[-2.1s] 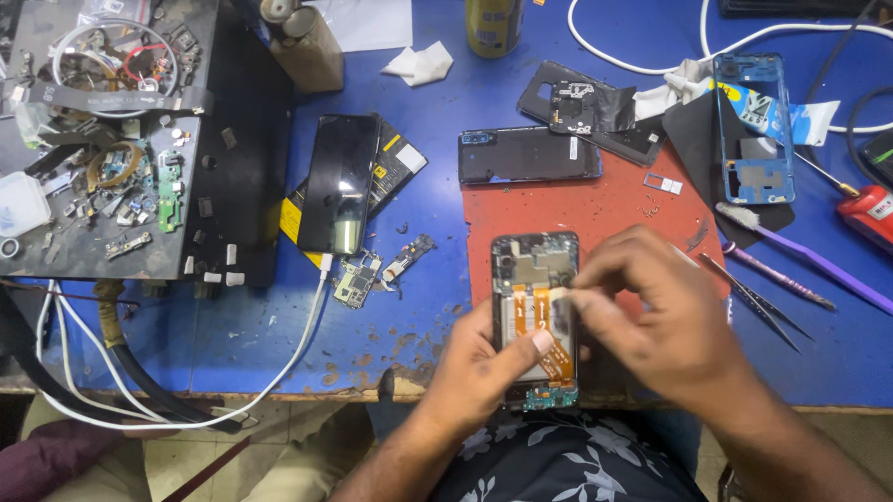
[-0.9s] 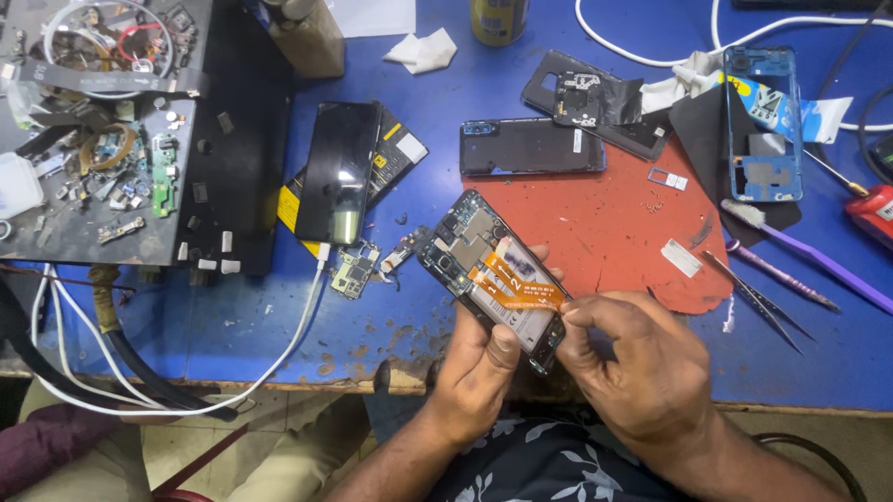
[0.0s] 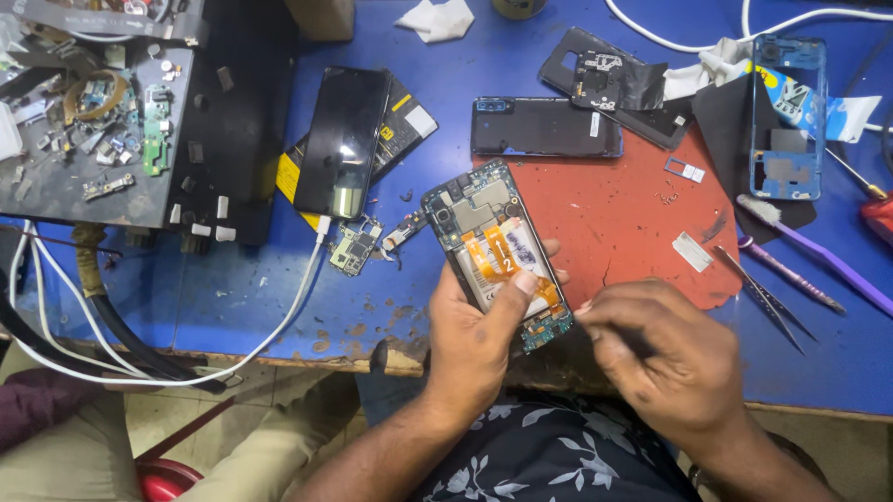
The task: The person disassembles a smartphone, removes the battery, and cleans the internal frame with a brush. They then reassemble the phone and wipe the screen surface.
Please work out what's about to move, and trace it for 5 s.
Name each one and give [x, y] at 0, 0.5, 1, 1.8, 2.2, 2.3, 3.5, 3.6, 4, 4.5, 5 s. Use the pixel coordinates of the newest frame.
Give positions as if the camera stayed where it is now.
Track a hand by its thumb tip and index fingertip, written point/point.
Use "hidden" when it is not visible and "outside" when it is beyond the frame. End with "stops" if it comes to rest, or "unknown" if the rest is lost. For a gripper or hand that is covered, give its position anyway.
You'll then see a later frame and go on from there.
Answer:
smartphone body (internal frame): [498, 258] [502, 254] [508, 260] [503, 260] [529, 248] [545, 244] [593, 253] [593, 257] [604, 265] stops
phone display panel with copper-colored back: hidden hidden hidden hidden hidden [545, 242] hidden hidden [607, 276] [607, 277] [597, 292]
left hand: [524, 275]/[518, 239] [530, 276]/[526, 246] [535, 277]/[531, 251] [527, 278]/[526, 247] [550, 306]/[473, 195] [480, 260]/[456, 158] [547, 270]/[637, 182] [550, 277]/[639, 183] [547, 304]/[638, 191] [548, 291]/[635, 193] [552, 285]/[634, 200]
right hand: [599, 326]/[593, 309] [571, 339]/[556, 313] [570, 339]/[557, 312] [563, 337]/[555, 308] [591, 339]/[589, 282] [635, 305]/[610, 265] [581, 295]/[639, 234] [569, 303]/[639, 241] [583, 311]/[649, 261] [621, 296]/[669, 256] [599, 316]/[611, 283]

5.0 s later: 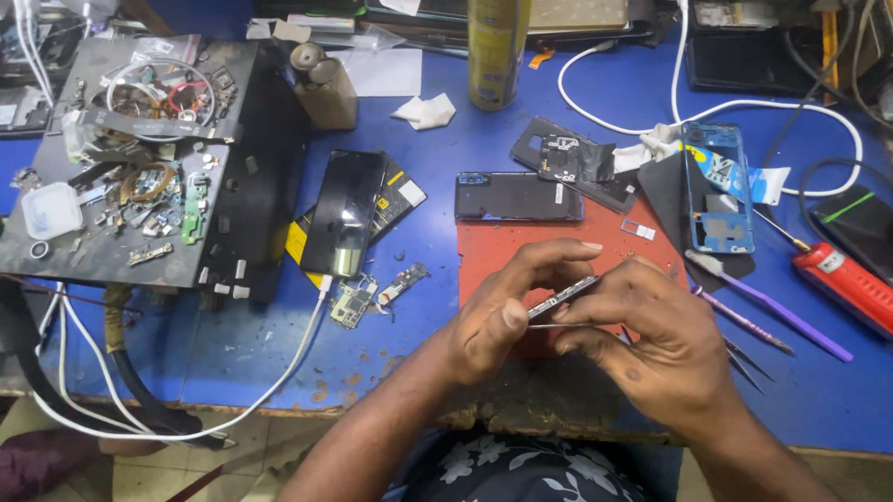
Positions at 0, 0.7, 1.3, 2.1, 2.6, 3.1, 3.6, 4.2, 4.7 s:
smartphone body (internal frame): [561, 297] [523, 288] [466, 265] [475, 285] [511, 306] [516, 282] [523, 303] [514, 305] [518, 309]
phone display panel with copper-colored back: [561, 325] [541, 359] [570, 423] [584, 423] [552, 383] [525, 317] [563, 296] [537, 347] [540, 357]
left hand: [516, 310]/[581, 250] [494, 277]/[559, 230] [383, 202]/[460, 179] [362, 268]/[455, 215] [418, 302]/[517, 244] [444, 316]/[537, 252] [465, 323]/[557, 272] [459, 301]/[555, 256] [460, 300]/[561, 265]
right hand: [565, 346]/[570, 316] [591, 366]/[576, 361] [605, 442]/[599, 410] [572, 395]/[597, 373] [563, 361]/[581, 340] [549, 333]/[556, 306] [567, 305]/[576, 285] [538, 365]/[540, 333] [545, 370]/[550, 356]

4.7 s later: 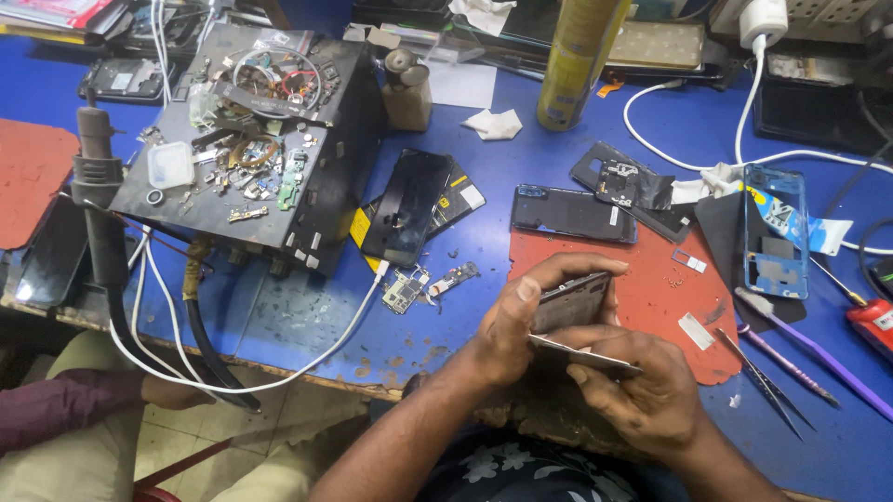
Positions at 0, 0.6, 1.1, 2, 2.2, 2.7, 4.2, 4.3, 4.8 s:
smartphone body (internal frame): [572, 304] [513, 281] [468, 278] [370, 346] [377, 355] [379, 351] [570, 314] [556, 310] [526, 311]
phone display panel with copper-colored back: [580, 358] [589, 452] [665, 380] [532, 266] [502, 192] [483, 179] stops
left hand: [523, 285]/[615, 270] [442, 211]/[536, 202] [389, 217]/[476, 194] [272, 310]/[362, 262] [277, 318]/[365, 265] [289, 319]/[379, 266] [594, 346]/[559, 262] [579, 342]/[545, 259] [544, 343]/[515, 259]
right hand: [580, 373]/[589, 359] outside/[640, 481] [680, 447]/[681, 431] [557, 291]/[552, 271] [522, 226]/[515, 211] [557, 230]/[537, 200] outside outside outside

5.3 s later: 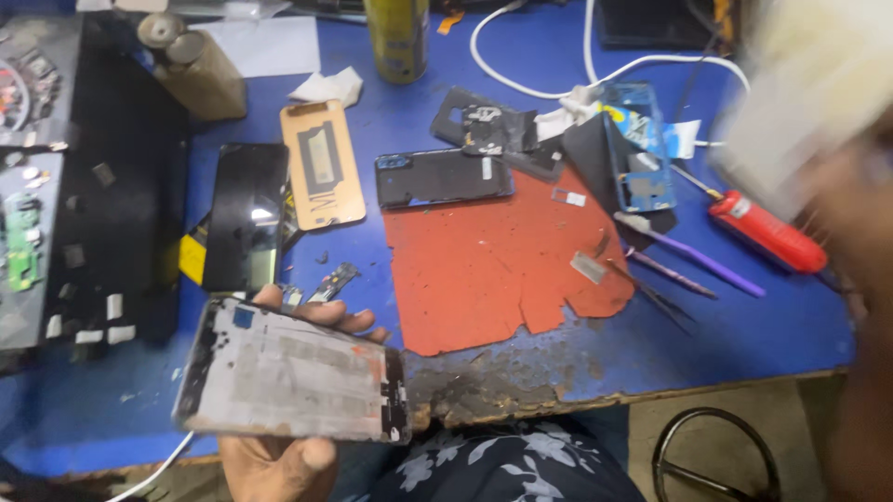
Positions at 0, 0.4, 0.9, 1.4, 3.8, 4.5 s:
smartphone body (internal frame): [293, 372] [367, 388] [527, 292] [493, 294] [480, 324] [473, 320]
flat white box with yellow print: [690, 183] [462, 315] [472, 292] stops
left hand: [323, 439]/[272, 292] [376, 488]/[320, 332] [394, 372]/[372, 323] [185, 432]/[223, 425] [205, 378]/[177, 372] [421, 365]/[403, 321]

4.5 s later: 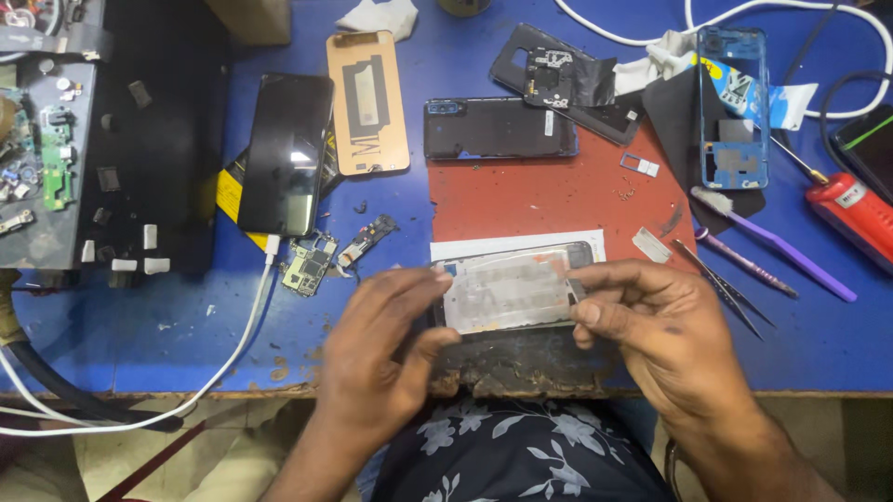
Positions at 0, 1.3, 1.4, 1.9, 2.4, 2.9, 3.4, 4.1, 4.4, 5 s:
smartphone body (internal frame): [513, 289] [549, 293] stops
metal tweezers: [724, 286] [748, 276] [750, 276] [568, 317] [579, 315] [587, 321] [677, 300] [759, 280] [785, 274] [730, 252]
small metal scraper blade: hidden hidden hidden hidden hidden hidden hidden [722, 293] [678, 304] [549, 340]
left hand: [454, 328]/[439, 281] [538, 336]/[550, 300] [542, 331]/[552, 299] [560, 332]/[557, 336] [573, 339]/[575, 341] [583, 348]/[585, 361] [607, 362]/[588, 352] [623, 402]/[618, 405] [588, 416]/[582, 411] [477, 355]/[454, 295]
right hand: [592, 310]/[578, 280] [742, 298]/[760, 286] [737, 301]/[745, 281] [585, 332]/[562, 288] [590, 336]/[569, 292] [599, 335]/[570, 291] [627, 371]/[613, 318] [725, 339]/[705, 341] [797, 314]/[787, 290] [561, 349]/[545, 317]

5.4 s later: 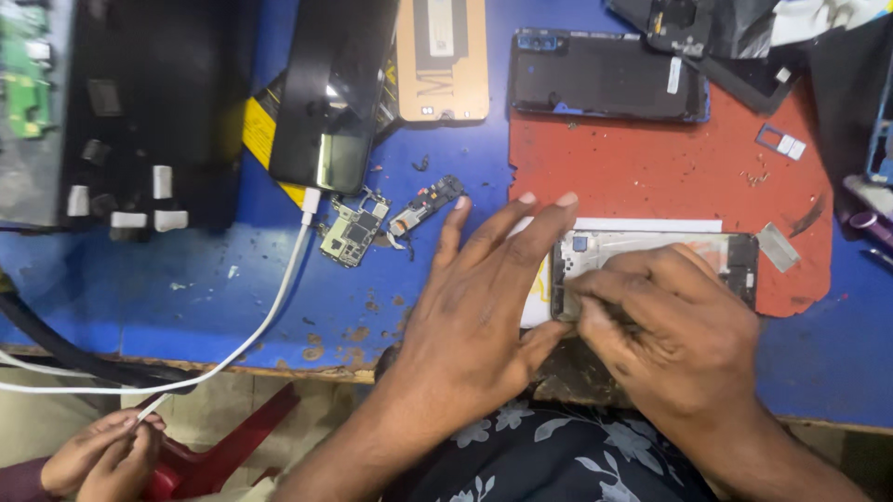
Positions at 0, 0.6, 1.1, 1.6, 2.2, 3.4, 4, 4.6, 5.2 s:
left hand: [560, 331]/[566, 207] [556, 332]/[548, 195] [552, 333]/[553, 212] [550, 334]/[552, 217] [550, 333]/[552, 216] [548, 336]/[555, 220] stops

